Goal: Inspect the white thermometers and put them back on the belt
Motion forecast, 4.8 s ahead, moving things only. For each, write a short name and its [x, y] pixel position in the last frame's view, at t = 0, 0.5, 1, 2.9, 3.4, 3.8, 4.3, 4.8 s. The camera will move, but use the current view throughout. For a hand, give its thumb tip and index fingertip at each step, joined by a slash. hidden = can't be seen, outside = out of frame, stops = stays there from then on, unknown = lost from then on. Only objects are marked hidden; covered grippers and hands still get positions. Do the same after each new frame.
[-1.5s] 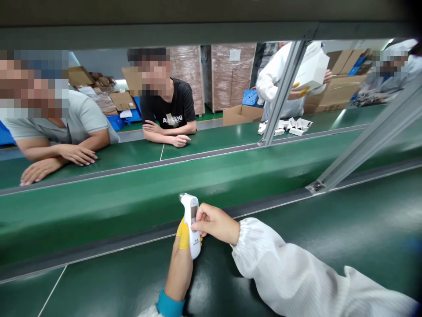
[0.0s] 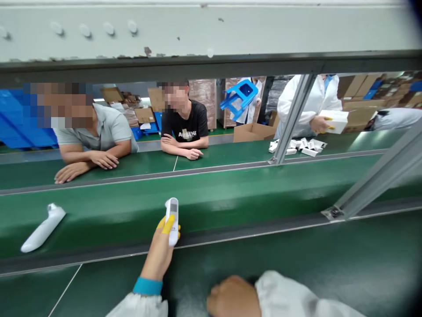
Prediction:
white ear thermometer: [173, 221] [171, 204] [265, 190] stops
white ear thermometer: [44, 229] [44, 229] [67, 217] hidden hidden hidden [200, 234] [186, 226]
left hand: [175, 215]/[176, 214] [175, 201]/[166, 201] [82, 219]/[72, 224] unknown
right hand: [217, 299]/[218, 307] [207, 306]/[211, 298] [203, 274]/[210, 279] unknown

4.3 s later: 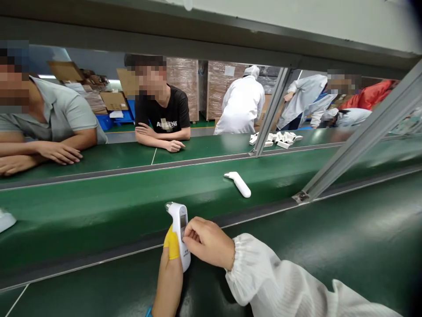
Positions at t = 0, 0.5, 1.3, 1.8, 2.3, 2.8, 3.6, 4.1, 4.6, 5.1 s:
white ear thermometer: [181, 233] [164, 227] [215, 194] stops
white ear thermometer: [5, 220] [5, 220] [33, 228] [166, 234] [181, 235] [179, 236] [144, 215] [176, 192] stops
white ear thermometer: hidden hidden outside outside outside outside outside [59, 224] [156, 229] [182, 236]
left hand: [176, 233]/[178, 224] [158, 220]/[167, 220] [39, 231]/[32, 228] [167, 225]/[178, 226] [179, 233]/[181, 222] [175, 234]/[178, 224] [149, 212]/[144, 205] [95, 210]/[81, 209] [155, 220]/[169, 225] [181, 235]/[181, 225]
right hand: [187, 240]/[189, 242] [206, 238]/[203, 239] [188, 297]/[196, 286] [177, 234]/[177, 233] [175, 240]/[188, 233] [176, 237]/[187, 232] [199, 252]/[197, 252] [185, 303]/[189, 298] [181, 240]/[177, 238] [180, 240]/[191, 232]

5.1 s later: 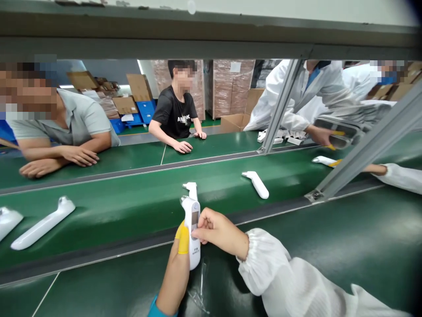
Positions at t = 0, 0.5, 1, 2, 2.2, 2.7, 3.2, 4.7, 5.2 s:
white ear thermometer: [193, 232] [193, 234] [186, 229] [271, 180] stops
white ear thermometer: [44, 225] [44, 225] [44, 225] [149, 206] [183, 229] [195, 234] [193, 234] [211, 190] [211, 190]
left hand: [191, 231]/[191, 222] [190, 234]/[189, 221] [188, 232]/[187, 219] [152, 203]/[151, 204] [182, 220]/[190, 220] [191, 231]/[192, 221] [188, 233]/[188, 221] unknown
right hand: [191, 236]/[201, 229] [189, 237]/[202, 229] [202, 230]/[200, 234] [190, 269]/[196, 265] [190, 230]/[189, 228] [189, 239]/[202, 230] [188, 239]/[201, 229] unknown

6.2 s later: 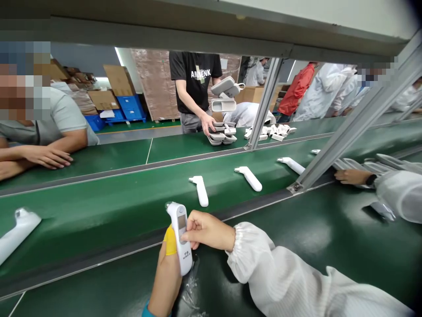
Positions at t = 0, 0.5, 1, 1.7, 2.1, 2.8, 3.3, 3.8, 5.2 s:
white ear thermometer: [181, 238] [179, 238] [175, 233] [147, 208] stops
white ear thermometer: [17, 233] [17, 233] [17, 233] [80, 217] [158, 242] [174, 240] [168, 239] [131, 203] [265, 169]
white ear thermometer: hidden hidden outside outside outside outside outside outside [173, 242]
left hand: [180, 229]/[182, 223] [179, 229]/[182, 225] [159, 222]/[159, 213] [99, 214]/[91, 213] [166, 225]/[179, 226] [171, 233]/[174, 222] [175, 234]/[173, 225] [142, 204]/[135, 202] [178, 233]/[180, 223]
right hand: [177, 240]/[190, 230] [179, 238]/[190, 231] [198, 223]/[195, 225] [185, 270]/[193, 269] [175, 235]/[178, 233] [170, 250]/[186, 233] [182, 238]/[182, 242] [193, 282]/[192, 280] [174, 243]/[186, 233]

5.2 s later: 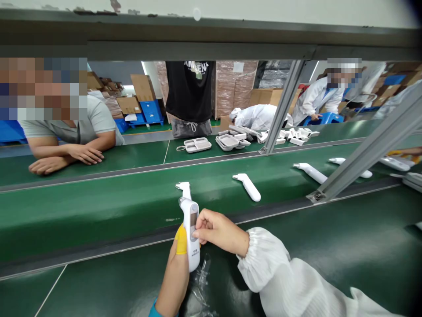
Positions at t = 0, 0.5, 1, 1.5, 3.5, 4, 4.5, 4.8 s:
white ear thermometer: [192, 233] [190, 233] [154, 214] [228, 186] stops
left hand: [191, 230]/[193, 220] [186, 230]/[190, 220] [153, 210]/[156, 206] [143, 203]/[138, 201] unknown
right hand: [188, 238]/[199, 230] [193, 234]/[197, 233] [206, 255]/[204, 253] [194, 275]/[202, 272] unknown

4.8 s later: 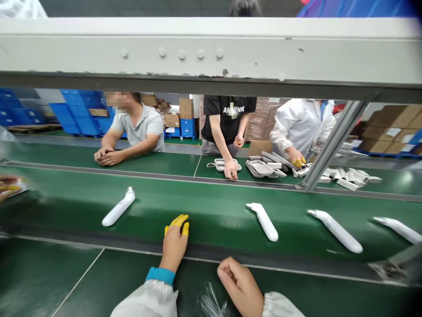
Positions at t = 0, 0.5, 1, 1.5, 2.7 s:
white ear thermometer: [119, 208] [135, 200] [223, 246] [232, 254] [193, 225]
left hand: [184, 225]/[187, 217] [139, 203]/[133, 198] [209, 233]/[215, 244] [215, 243]/[216, 240] [185, 216]/[185, 216]
right hand: [220, 270]/[221, 279] [218, 271]/[220, 281] [216, 248]/[215, 247] [215, 256]/[227, 252] [228, 308]/[227, 308]

